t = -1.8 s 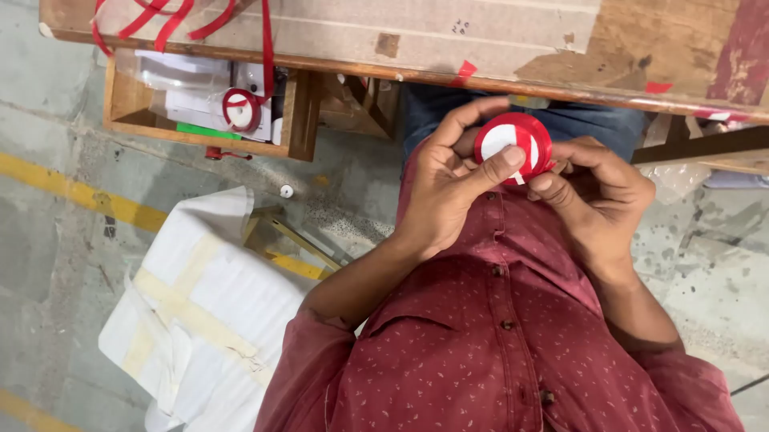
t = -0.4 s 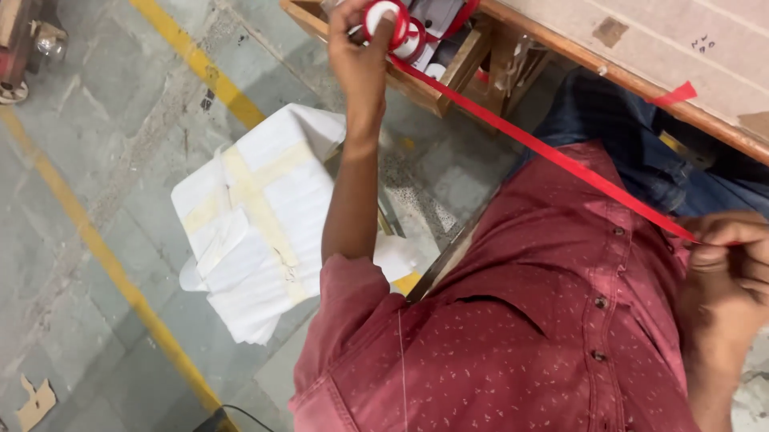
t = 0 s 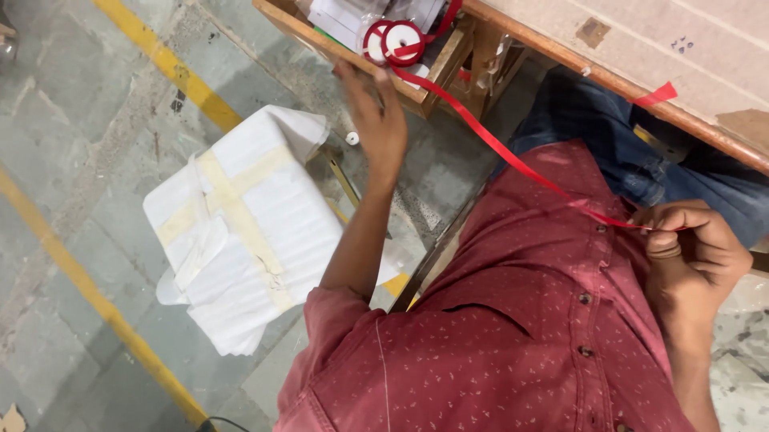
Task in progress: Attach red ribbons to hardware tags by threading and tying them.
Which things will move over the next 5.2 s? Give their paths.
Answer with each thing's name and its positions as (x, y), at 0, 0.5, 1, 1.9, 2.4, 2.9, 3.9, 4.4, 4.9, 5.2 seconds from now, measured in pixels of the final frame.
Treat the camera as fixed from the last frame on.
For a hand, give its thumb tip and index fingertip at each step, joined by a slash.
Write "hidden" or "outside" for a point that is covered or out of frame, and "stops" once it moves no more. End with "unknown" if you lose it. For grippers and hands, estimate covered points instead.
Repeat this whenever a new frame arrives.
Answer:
length of red ribbon: (517, 163) (595, 125) (637, 159) (572, 155) (516, 160) (508, 151) (536, 140) (535, 138) (606, 174) (605, 186)
wooden drawer: (367, 46) (397, 41) (368, 5) stops
red HARDWARE zip pouch: hidden hidden hidden hidden hidden hidden outside (670, 23) (665, 31) (680, 29)
left hand: (384, 72)/(345, 53) (389, 30)/(347, 4) (538, 129)/(538, 94) (685, 198)/(685, 186) (619, 198)/(619, 190) (611, 190)/(611, 184) (638, 182)/(638, 180) (636, 166)/(647, 169) (618, 122)/(596, 125) (615, 134)/(581, 128)
right hand: (651, 224)/(659, 240) (705, 214)/(705, 222) (741, 222)/(739, 232) (730, 184)/(745, 187) unknown

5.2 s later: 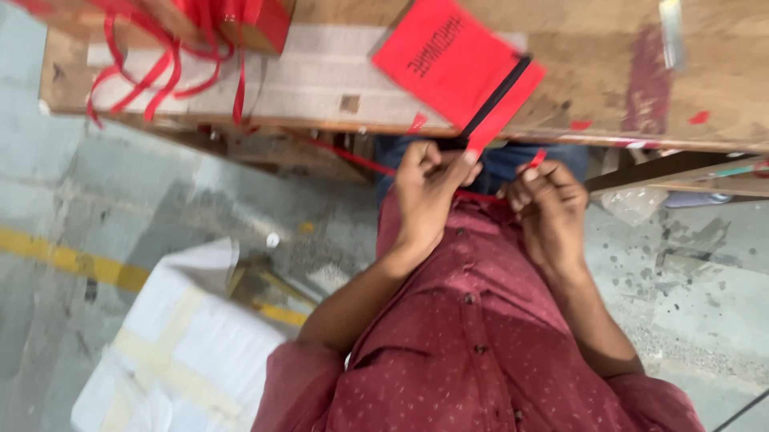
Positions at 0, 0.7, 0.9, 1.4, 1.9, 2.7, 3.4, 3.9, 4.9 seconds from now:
length of red ribbon: (481, 198) (387, 180) (383, 185) (387, 172) (387, 175) (390, 175) (392, 175) (392, 175) (395, 167)
red HARDWARE zip pouch: (457, 70) (459, 70) (457, 67) (464, 77) (469, 85) (471, 90) stops
left hand: (464, 155)/(439, 160) (460, 167)/(463, 153) (464, 168)/(462, 153) (465, 161)/(462, 146) (470, 164)/(465, 143) (459, 164)/(458, 158) (467, 171)/(463, 150) (465, 169)/(465, 153) (461, 163)/(465, 150)
right hand: (531, 171)/(524, 172) (499, 151)/(495, 131) (498, 152)/(494, 140) (504, 150)/(500, 145) (505, 150)/(500, 144) (506, 155)/(503, 149) (504, 155)/(501, 150) (503, 155)/(501, 151) (487, 165)/(488, 152)

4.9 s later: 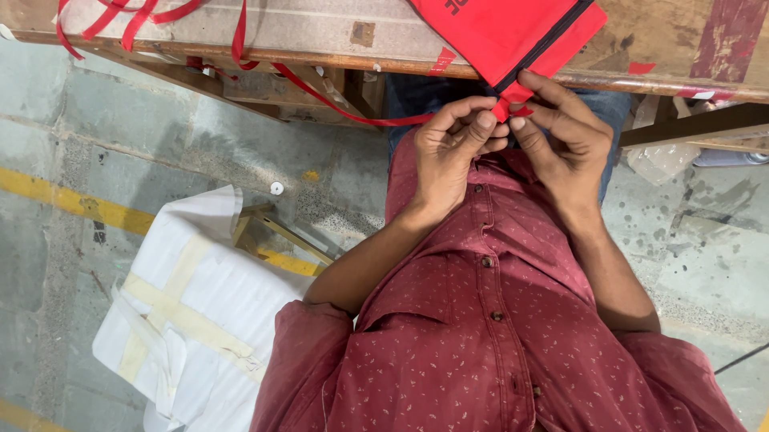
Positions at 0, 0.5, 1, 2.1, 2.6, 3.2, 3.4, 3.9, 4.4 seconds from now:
length of red ribbon: (408, 120) (408, 125) (408, 124) (409, 114) (401, 139) (404, 132) (404, 131) (411, 122) (409, 120)
right hand: (515, 121)/(518, 105) (509, 124)/(511, 104) (513, 116)/(515, 98) (514, 104)/(525, 94) (543, 127)/(538, 129) (545, 125)/(556, 104) (553, 121)/(551, 114) (526, 128)/(520, 104) (522, 108)/(527, 99)

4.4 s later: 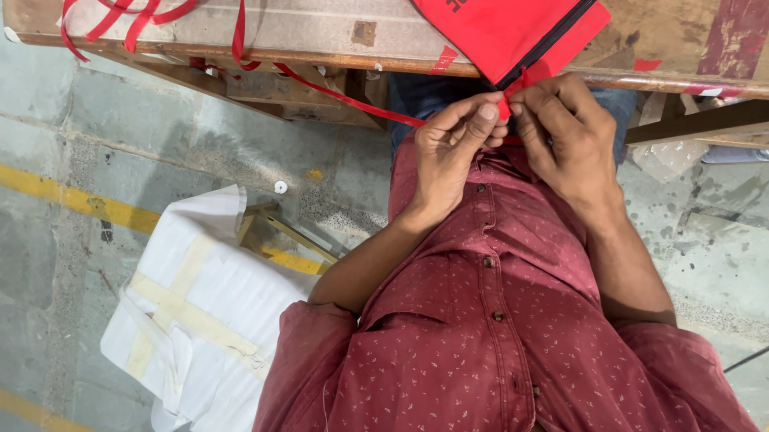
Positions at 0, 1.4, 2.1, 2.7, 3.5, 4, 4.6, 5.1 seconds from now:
length of red ribbon: (406, 120) (405, 134) (405, 128) (400, 134) (407, 122) (396, 148) (386, 144) (369, 154)
red HARDWARE zip pouch: (511, 26) (508, 33) (509, 32) (509, 31) (504, 30) (502, 21) (488, 14) (576, 173)
left hand: (487, 113)/(497, 94) (489, 111)/(495, 109) (486, 114)/(494, 110) (491, 118)/(489, 95) (486, 130)/(489, 120) (504, 136)/(496, 110) (488, 133)/(506, 132) (526, 146)/(555, 153)
right hand: (519, 107)/(523, 98) (529, 134)/(552, 113) (519, 131)/(542, 103) (510, 124)/(535, 84) (496, 114)/(497, 99) (519, 91)/(529, 96) (534, 67)/(536, 65) (680, 148)/(660, 159)

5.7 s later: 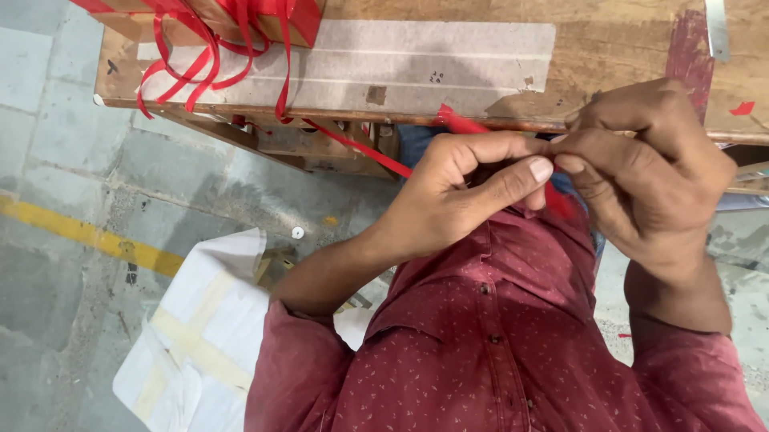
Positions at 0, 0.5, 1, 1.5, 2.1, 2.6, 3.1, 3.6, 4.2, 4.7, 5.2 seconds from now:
length of red ribbon: (396, 167) (388, 181) (385, 190) (388, 181) (384, 190) (386, 186) (399, 173) (393, 200) (402, 183) (397, 179) (402, 174)
left hand: (538, 173)/(547, 183) (531, 157)/(537, 128) (524, 166)/(541, 136) (526, 151)/(525, 132) (523, 146)/(534, 147) (509, 151)/(515, 139) (515, 144)/(536, 139) (536, 159)/(537, 135) (537, 155)/(540, 129) (521, 151)/(526, 145) (525, 148)/(535, 148)
right hand: (550, 154)/(565, 141) (554, 117)/(553, 112) (556, 125)/(547, 149) (524, 158)/(529, 153) (538, 152)/(557, 130) (589, 125)/(578, 128) (537, 177)/(542, 167) (549, 132)/(549, 120) (551, 132)/(544, 134) (531, 152)/(536, 147) (554, 138)/(567, 138)

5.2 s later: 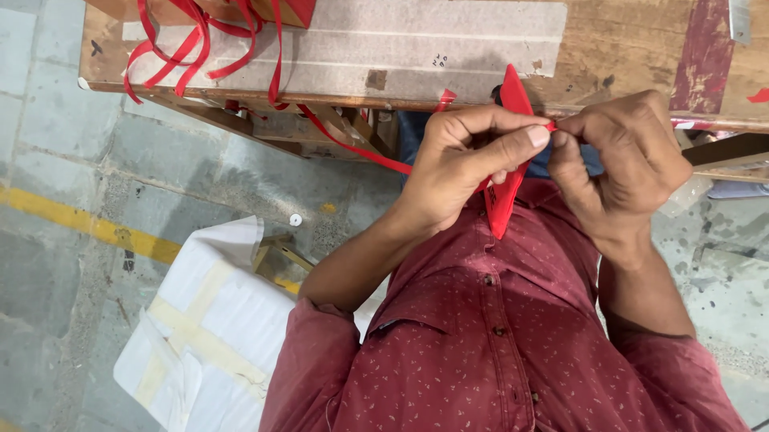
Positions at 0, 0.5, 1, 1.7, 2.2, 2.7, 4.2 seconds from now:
length of red ribbon: (396, 166) (399, 170) (470, 82) (502, 141) (502, 152) (510, 161) (528, 151)
flat metal blade: (739, 20) (739, 20) (739, 20) outside (650, 33) hidden hidden
left hand: (528, 137)/(539, 137) (539, 163)/(551, 152) (453, 124)/(457, 100) (497, 161)/(499, 151) (497, 176)/(496, 161) (500, 182)/(511, 171) (535, 183)/(537, 169)
right hand: (559, 125)/(572, 125) (518, 181)/(526, 140) unknown

